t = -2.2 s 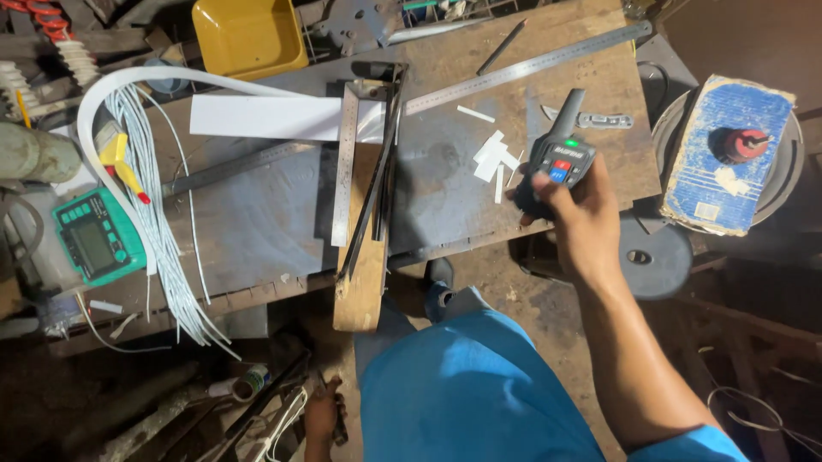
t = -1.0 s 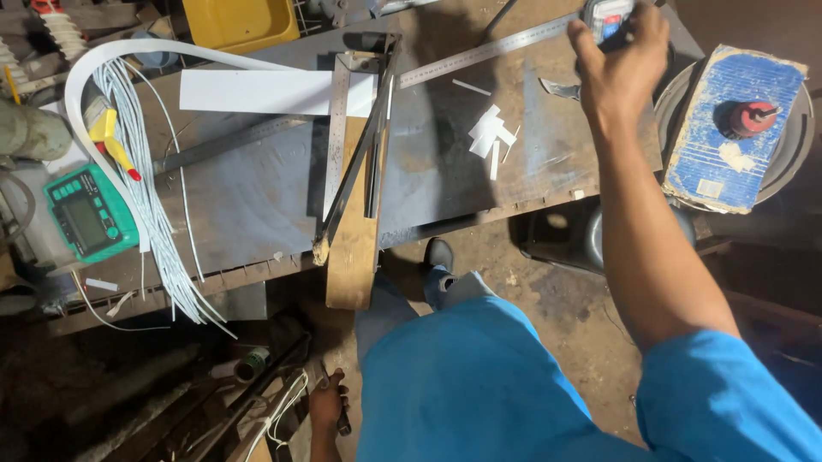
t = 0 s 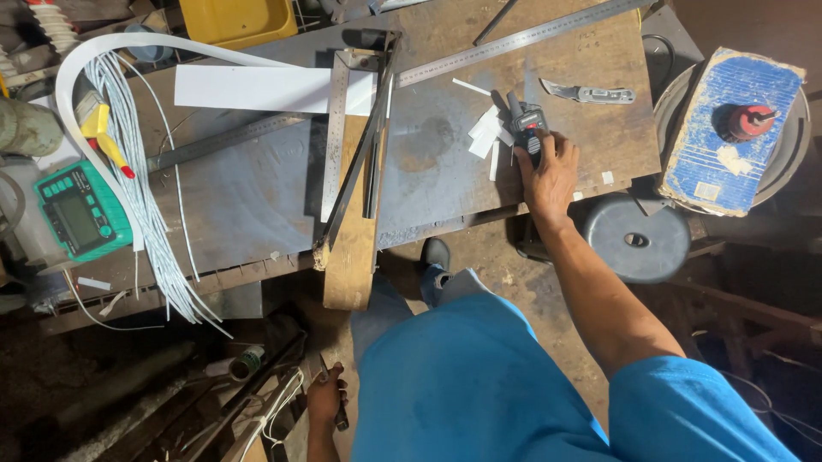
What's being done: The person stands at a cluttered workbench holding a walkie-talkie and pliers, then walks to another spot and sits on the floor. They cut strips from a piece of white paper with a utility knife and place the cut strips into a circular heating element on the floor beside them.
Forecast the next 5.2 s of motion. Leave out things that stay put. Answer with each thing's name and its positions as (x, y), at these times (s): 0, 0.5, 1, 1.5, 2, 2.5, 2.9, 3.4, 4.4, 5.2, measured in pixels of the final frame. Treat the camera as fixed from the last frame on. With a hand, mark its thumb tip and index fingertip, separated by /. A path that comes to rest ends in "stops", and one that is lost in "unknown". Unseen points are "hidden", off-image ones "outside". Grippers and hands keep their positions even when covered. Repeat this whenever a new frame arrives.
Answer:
black walkie-talkie: (529, 131) (526, 113) (531, 118) (531, 173) stops
needle-nose pliers with black and yellow handles: (334, 393) (333, 408) (344, 419) (370, 407) outside outside outside outside outside outside
left hand: (339, 363)/(342, 375) (338, 379)/(341, 388) (342, 390)/(350, 397) (359, 386)/(365, 366) outside outside outside outside outside outside
right hand: (518, 152)/(538, 131) (505, 125)/(545, 101) (510, 128)/(553, 98) (386, 421)/(383, 392) outside outside outside outside outside outside

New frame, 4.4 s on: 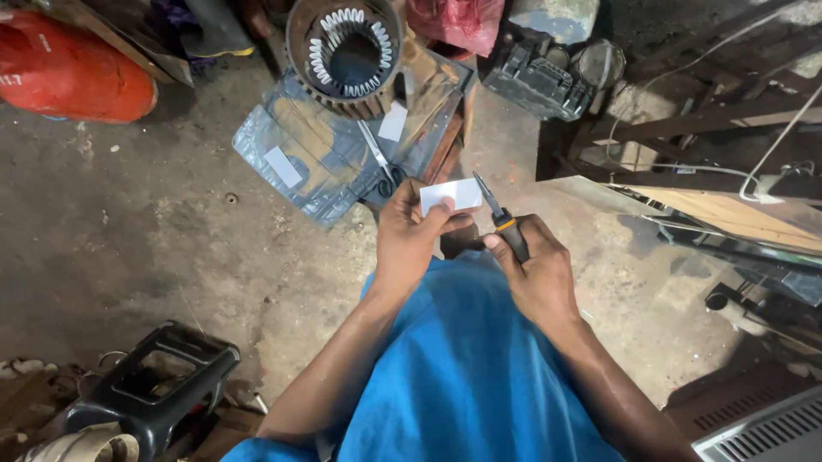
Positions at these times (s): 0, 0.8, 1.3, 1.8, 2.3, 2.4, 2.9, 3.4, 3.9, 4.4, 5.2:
needle-nose pliers with black and yellow handles: (503, 223) (591, 284) (695, 384) (704, 423) outside outside outside outside outside outside outside
small white paper piece: (451, 196) (595, 240) (757, 348) (809, 422) outside outside outside outside outside outside outside
left hand: (446, 198)/(443, 198) (607, 251)/(603, 243) (759, 361)/(751, 356) (809, 431)/(800, 424) outside outside outside outside outside outside outside
right hand: (488, 238)/(505, 233) (608, 307)/(622, 298) (730, 416)/(717, 420) (740, 440)/(732, 445) outside outside outside outside outside outside outside

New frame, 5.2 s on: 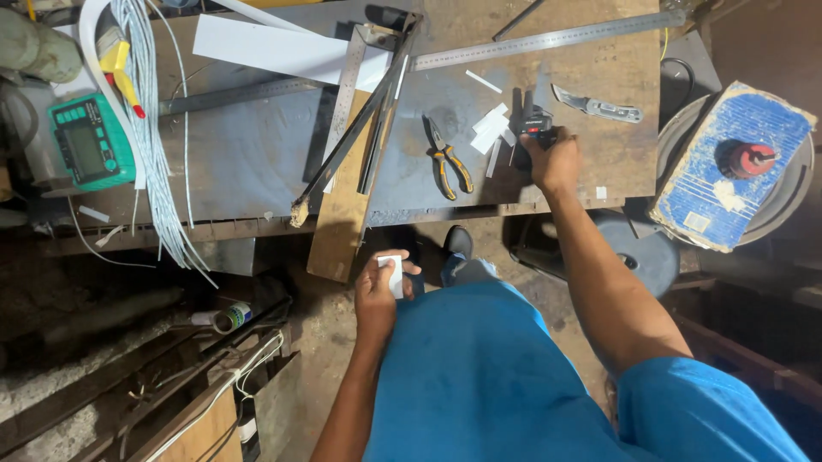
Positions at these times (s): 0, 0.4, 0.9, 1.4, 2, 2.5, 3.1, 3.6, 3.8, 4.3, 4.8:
black walkie-talkie: (536, 126) (556, 130) (589, 152) (496, 390) outside outside outside outside outside outside outside
small white paper piece: (390, 275) (404, 280) (418, 290) (345, 368) hidden hidden outside outside outside hidden hidden
left hand: (390, 262)/(403, 255) (403, 268)/(417, 261) (421, 277)/(433, 274) (347, 361)/(357, 364) outside outside outside outside outside outside outside
right hand: (524, 139)/(552, 136) (549, 135)/(559, 126) (599, 174)/(594, 143) (497, 393)/(481, 354) outside outside outside outside outside outside outside

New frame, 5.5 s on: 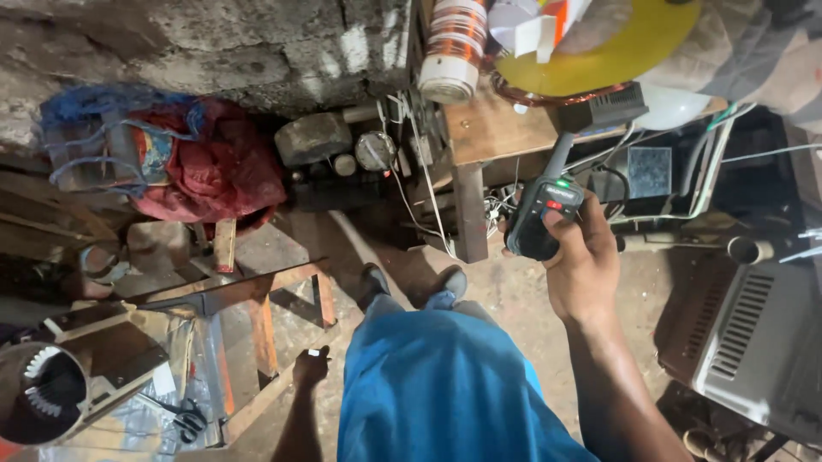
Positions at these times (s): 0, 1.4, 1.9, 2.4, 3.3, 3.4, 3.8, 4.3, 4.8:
black walkie-talkie: (545, 212) (521, 134) (515, 117) hidden hidden hidden hidden hidden hidden
small white paper piece: (313, 353) (319, 309) (321, 292) (440, 314) (724, 307) (744, 336) outside outside outside
left hand: (329, 347)/(325, 357) (331, 305)/(333, 309) (334, 294)/(330, 291) (449, 314)/(444, 315) (732, 301)/(726, 310) (755, 322)/(753, 323) outside outside outside
right hand: (553, 213)/(549, 187) (528, 130)/(543, 133) (541, 181)/(554, 175) (659, 412)/(654, 411) outside outside outside (742, 386)/(721, 370) outside/(531, 449)

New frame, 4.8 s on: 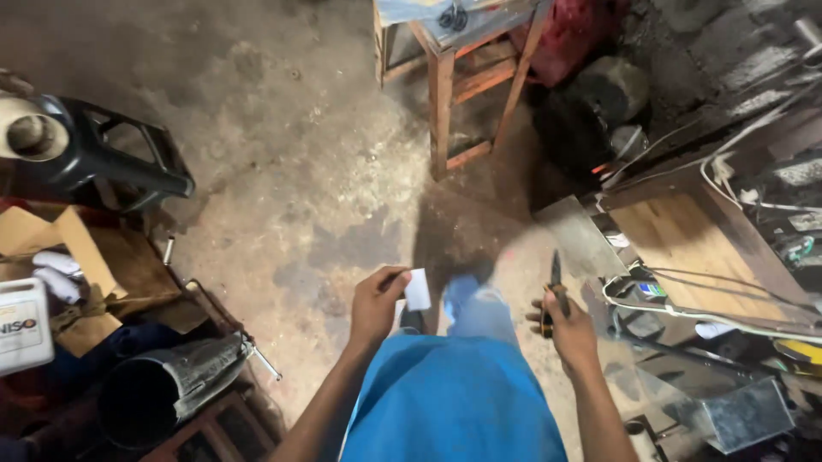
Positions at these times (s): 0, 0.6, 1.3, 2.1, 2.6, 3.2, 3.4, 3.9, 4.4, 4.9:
needle-nose pliers with black and yellow handles: (555, 293) (455, 17) outside outside outside hidden hidden hidden hidden hidden
small white paper piece: (416, 289) (375, 79) outside outside outside outside outside hidden hidden hidden
left hand: (410, 278)/(413, 277) (356, 74)/(357, 80) outside outside outside outside outside outside outside outside
right hand: (552, 295)/(544, 298) (440, 23)/(462, 28) outside outside outside outside outside outside outside outside

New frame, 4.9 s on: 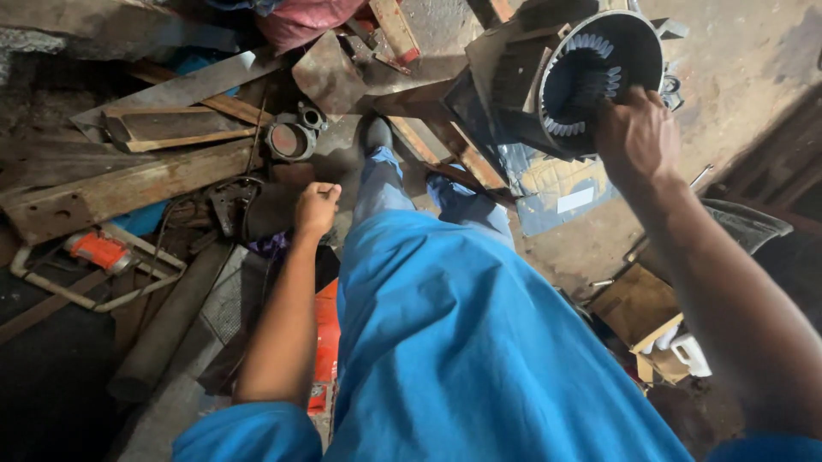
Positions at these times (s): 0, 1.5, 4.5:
left hand: (338, 187)/(333, 191) (336, 203)/(330, 208) (661, 139)/(682, 22)
right hand: (605, 108)/(609, 118) (617, 104)/(612, 109) (620, 110)/(688, 106)

